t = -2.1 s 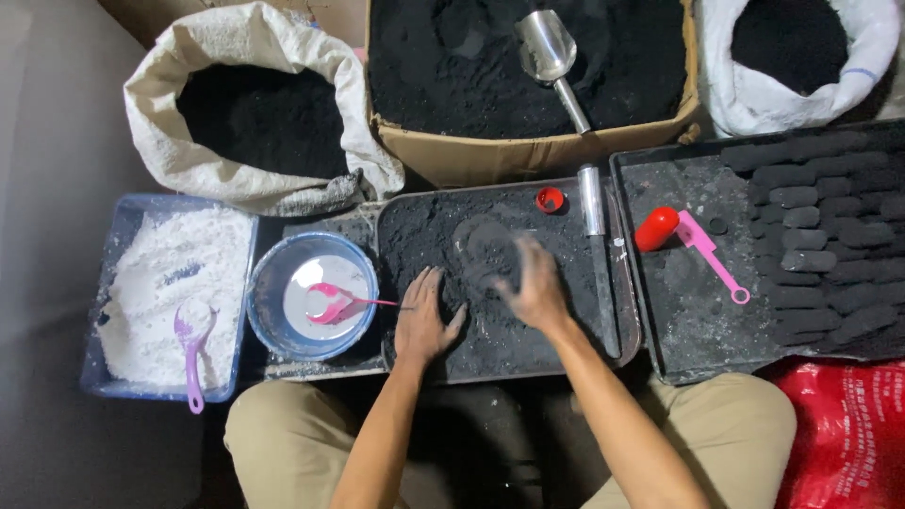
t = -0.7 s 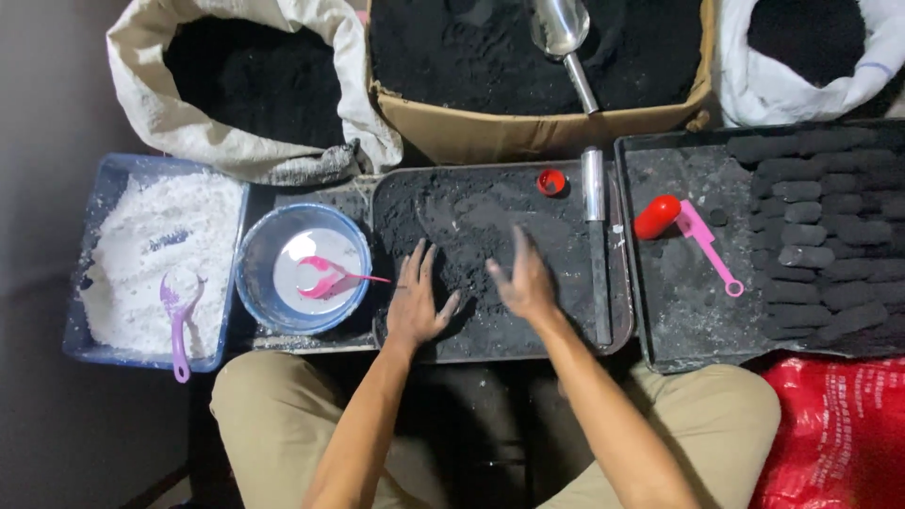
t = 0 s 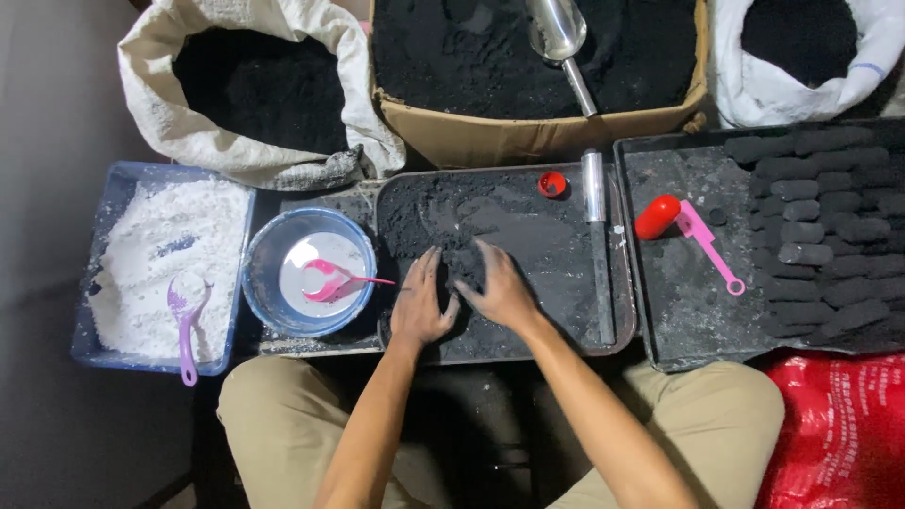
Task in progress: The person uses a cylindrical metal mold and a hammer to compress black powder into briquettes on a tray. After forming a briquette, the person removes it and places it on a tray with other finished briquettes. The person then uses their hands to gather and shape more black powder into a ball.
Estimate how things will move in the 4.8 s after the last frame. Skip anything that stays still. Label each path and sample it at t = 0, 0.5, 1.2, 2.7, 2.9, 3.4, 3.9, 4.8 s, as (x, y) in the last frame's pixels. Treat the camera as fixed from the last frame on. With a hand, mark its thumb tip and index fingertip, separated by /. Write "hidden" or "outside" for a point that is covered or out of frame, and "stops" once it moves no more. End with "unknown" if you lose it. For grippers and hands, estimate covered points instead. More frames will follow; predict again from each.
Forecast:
pile of damp black powder: (458, 269) (473, 275) (477, 275) (479, 271) (476, 272) (472, 274) (468, 266) (479, 268)
left hand: (456, 301)/(439, 252) (459, 295)/(437, 252) (461, 297)/(438, 253) (469, 287)/(466, 238) (464, 292)/(463, 241) (460, 285)/(461, 249) (468, 281)/(463, 237) (471, 269)/(461, 238)
right hand: (454, 284)/(476, 242) (517, 270)/(504, 250) (511, 273)/(505, 266) (516, 262)/(508, 251) (514, 263)/(505, 253) (481, 272)/(498, 241) (474, 258)/(477, 237) (475, 305)/(496, 240)

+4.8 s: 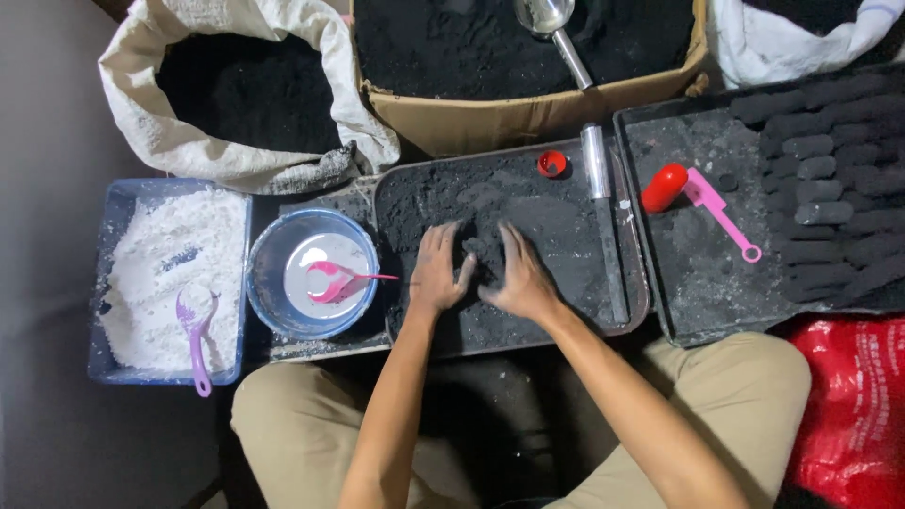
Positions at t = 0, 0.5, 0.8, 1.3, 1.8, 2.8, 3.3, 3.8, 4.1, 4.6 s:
pile of damp black powder: (481, 254) (471, 264) (471, 262) (471, 261) (466, 258) (480, 261) (465, 259) (463, 264) (450, 281) (451, 271)
left hand: (473, 256)/(460, 225) (473, 256)/(466, 237) (462, 265)/(457, 244) (466, 254)/(455, 244) (461, 276)/(444, 236) (477, 286)/(476, 239) (472, 287)/(439, 236) (459, 268)/(449, 240) (435, 250)/(449, 238) (440, 257)/(449, 235)
right hand: (480, 292)/(496, 224) (485, 271)/(479, 245) (474, 272)/(477, 240) (486, 265)/(480, 240) (482, 261)/(478, 240) (490, 254)/(494, 229) (495, 222)/(509, 196) (469, 270)/(472, 234) (439, 331)/(452, 249) (458, 284)/(450, 246)

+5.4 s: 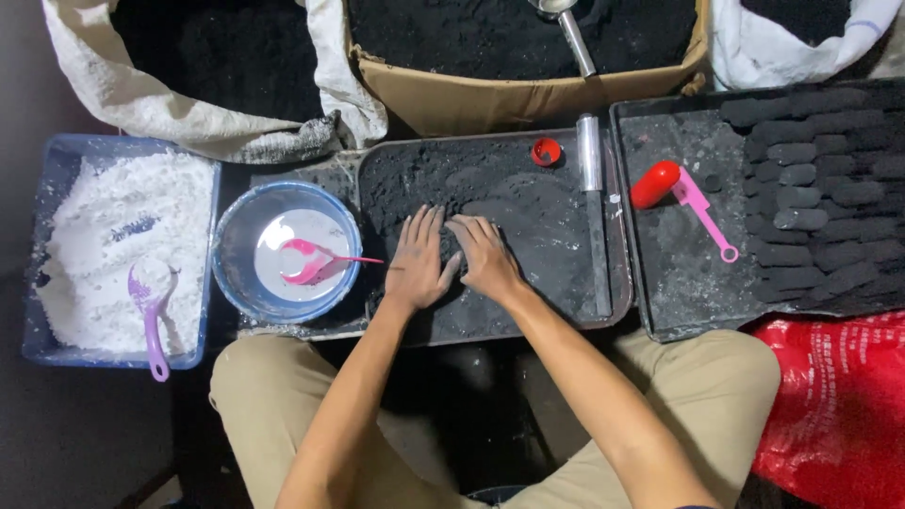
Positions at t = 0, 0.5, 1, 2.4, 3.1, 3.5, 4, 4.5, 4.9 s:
pile of damp black powder: (447, 246) (451, 239) (446, 245) (463, 246) (466, 243) (477, 241) (459, 253) (444, 254) (455, 249)
left hand: (462, 256)/(444, 212) (456, 252)/(432, 205) (445, 248)/(435, 208) (447, 256)/(455, 212) (469, 239)/(457, 194) (479, 234)/(476, 213) (451, 257)/(444, 219) (444, 255)/(430, 226) (448, 252)/(434, 226)
right hand: (467, 264)/(448, 224) (464, 207)/(464, 172) (443, 227)/(440, 225) (495, 244)/(483, 221) (496, 242)/(484, 219) (497, 236)/(492, 213) (476, 241)/(482, 210) (456, 282)/(446, 230) (456, 273)/(465, 220)

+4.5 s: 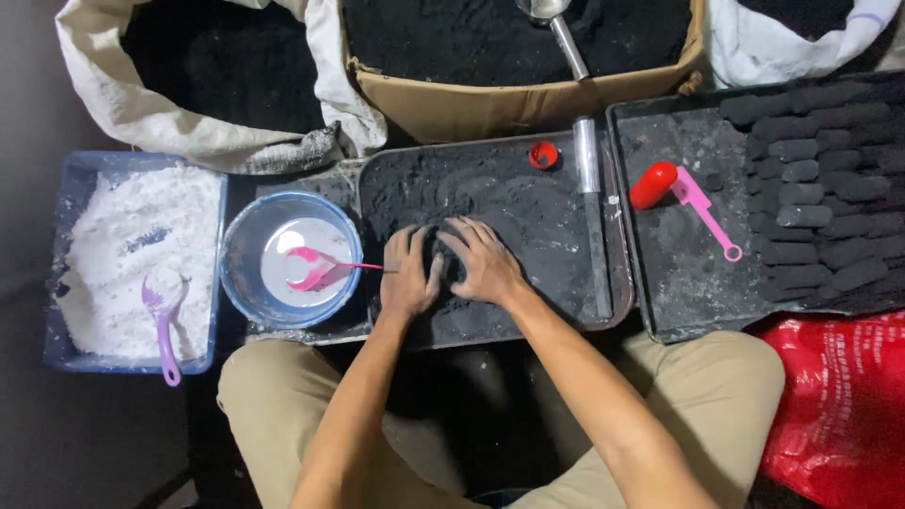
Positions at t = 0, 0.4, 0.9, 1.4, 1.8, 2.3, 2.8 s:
right hand: (453, 285)/(442, 234) (453, 277)/(461, 224) (450, 264)/(429, 231) (457, 257)/(453, 210) (444, 232)/(436, 217) (434, 231)/(427, 214) (472, 226)/(482, 197)

